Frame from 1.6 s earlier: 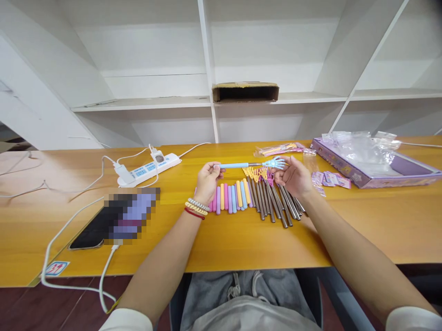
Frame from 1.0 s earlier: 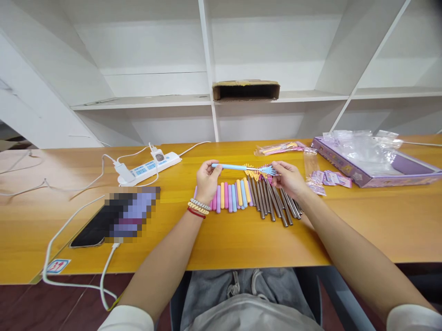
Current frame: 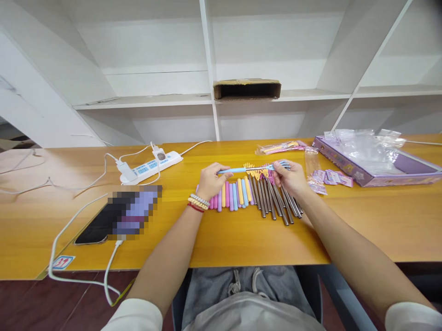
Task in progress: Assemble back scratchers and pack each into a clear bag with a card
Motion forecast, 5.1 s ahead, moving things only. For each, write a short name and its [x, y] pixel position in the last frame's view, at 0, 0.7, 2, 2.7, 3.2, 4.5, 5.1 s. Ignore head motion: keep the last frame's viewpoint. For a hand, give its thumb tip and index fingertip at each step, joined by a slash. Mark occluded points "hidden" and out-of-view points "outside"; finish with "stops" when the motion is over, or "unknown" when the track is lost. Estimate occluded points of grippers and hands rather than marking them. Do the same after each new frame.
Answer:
back scratcher with blue claw and telescopic metal shaft: [261, 168] [268, 159] [252, 166] [252, 157] [251, 156] [280, 167] [281, 176]
light blue handle sleeve: [233, 171] [172, 162] [223, 164] [194, 161] [175, 160] [252, 173] [257, 182]
left hand: [231, 175]/[229, 169] [169, 158]/[160, 160] [225, 158]/[211, 156] unknown
right hand: [277, 163]/[278, 167] [363, 154]/[359, 154] [265, 166]/[263, 166] [356, 146]/[349, 151] [322, 146]/[320, 153] [272, 165]/[272, 168] [265, 167]/[270, 185]

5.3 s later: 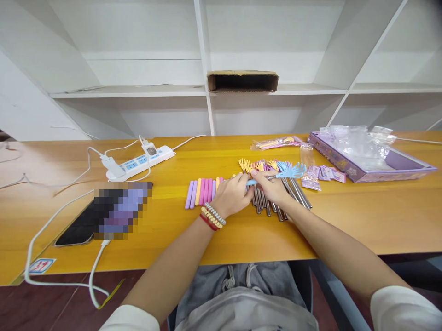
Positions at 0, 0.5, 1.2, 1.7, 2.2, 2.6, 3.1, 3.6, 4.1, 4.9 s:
back scratcher with blue claw and telescopic metal shaft: [275, 177] [273, 181] [271, 178] [275, 186] [272, 190] [272, 166] [274, 170] [285, 175] [306, 164] [288, 170]
light blue handle sleeve: [250, 182] [246, 187] [248, 184] [245, 185] [240, 187] [249, 175] [250, 182] [249, 187] [227, 173] [243, 180]
left hand: [253, 187]/[250, 184] [255, 189]/[251, 192] [254, 186]/[250, 186] [253, 188]/[247, 189] [249, 190]/[241, 195] [251, 180]/[249, 177] [259, 191]/[253, 184] [266, 195]/[248, 198] [238, 177]/[230, 180] [250, 182]/[246, 189]
right hand: [251, 173]/[257, 188] [252, 177]/[259, 194] [250, 175]/[256, 192] [251, 178]/[257, 196] [247, 185]/[263, 200] [256, 167]/[260, 170] [272, 150]/[274, 167] [275, 160]/[286, 173] [334, 146]/[326, 156] [325, 148]/[303, 163]

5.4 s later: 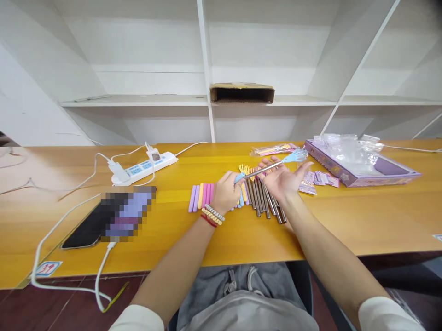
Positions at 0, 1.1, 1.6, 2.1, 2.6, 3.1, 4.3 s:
back scratcher with blue claw and telescopic metal shaft: [274, 165] [302, 180] [298, 192] stops
light blue handle sleeve: [238, 178] [234, 179] [236, 181] [237, 183] [235, 180] [228, 181] hidden
left hand: [242, 179]/[242, 181] [239, 179]/[239, 170] [241, 181]/[241, 173] [242, 183]/[240, 171] [241, 180]/[238, 173] [231, 174]/[227, 164] [233, 180]/[233, 178]
right hand: [296, 155]/[274, 161] [291, 173]/[299, 180] [286, 182]/[294, 187] [285, 179]/[292, 185] [288, 174]/[292, 179] [290, 171]/[292, 176] [308, 176]/[314, 179]

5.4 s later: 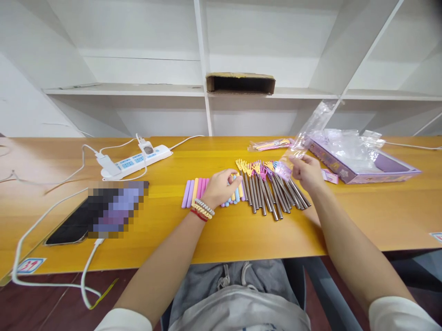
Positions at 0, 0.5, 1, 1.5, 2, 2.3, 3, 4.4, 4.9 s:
empty clear plastic bag: [305, 138] [240, 123] [218, 100] [241, 209] [225, 240] [231, 239] [229, 245] [231, 238] [240, 236]
small purple card: [284, 170] [233, 171] [213, 168] [227, 178] [245, 194] [249, 191] [251, 191] [292, 154] [305, 165]
left hand: [240, 178]/[239, 175] [236, 171]/[236, 169] [218, 171]/[216, 166] [227, 181]/[225, 170] [248, 188]/[247, 187] [250, 190]/[250, 182] [246, 191]/[253, 180] [242, 186]/[243, 171] [239, 181]/[240, 177]
right hand: [290, 157]/[297, 165] [271, 167]/[270, 170] [272, 167]/[275, 169] [283, 159]/[272, 170] [252, 195]/[252, 185] [253, 190]/[255, 193] [261, 185]/[257, 185] [296, 155]/[297, 158] unknown

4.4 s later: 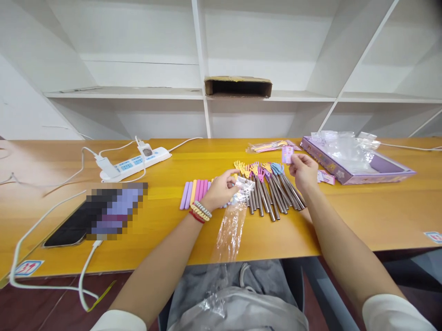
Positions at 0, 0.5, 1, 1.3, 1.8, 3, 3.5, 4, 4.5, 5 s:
empty clear plastic bag: [228, 239] [238, 237] [237, 238] [243, 239] [242, 239] [244, 178] [371, 99] [373, 126] [353, 150] [344, 151]
small purple card: [287, 155] [300, 166] [310, 174] stops
left hand: [239, 188]/[241, 173] [237, 183]/[238, 179] [238, 183]/[239, 181] [244, 188]/[246, 185] [244, 188]/[243, 171] [214, 159]/[203, 156] [222, 165]/[216, 162] [228, 171]/[224, 165] [231, 175]/[229, 169] [233, 179]/[234, 174]

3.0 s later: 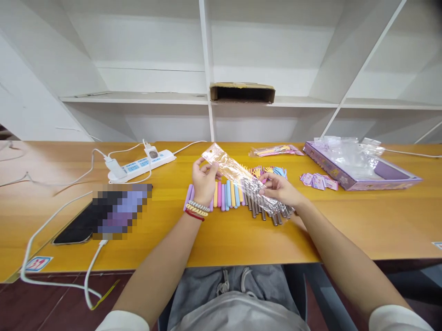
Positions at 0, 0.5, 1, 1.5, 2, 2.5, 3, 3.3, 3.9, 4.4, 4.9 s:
empty clear plastic bag: [247, 181] [371, 107] [375, 133] [356, 156] [347, 157] stops
yellow back scratcher in clear bag: [274, 151] [274, 151] [274, 151] [274, 151] [274, 151] [274, 151] [274, 151] [271, 151] [272, 154] [239, 156] [217, 183]
left hand: [218, 162]/[207, 159] [225, 168]/[220, 165] [231, 175]/[228, 168] [234, 178]/[233, 172] [236, 182]/[237, 177] [237, 183]/[238, 178] [227, 178]/[228, 175] [222, 178]/[223, 175] [224, 178]/[225, 175] [229, 170]/[235, 175] [224, 168]/[228, 173]
right hand: [261, 192]/[260, 183] [342, 148]/[355, 147] [380, 142]/[386, 149] [364, 157]/[368, 159] [331, 171]/[340, 169] [335, 168]/[346, 174] [282, 160]/[280, 155] [267, 159]/[263, 152] [269, 155]/[269, 154] [249, 181]/[236, 178] [239, 195]/[234, 190]

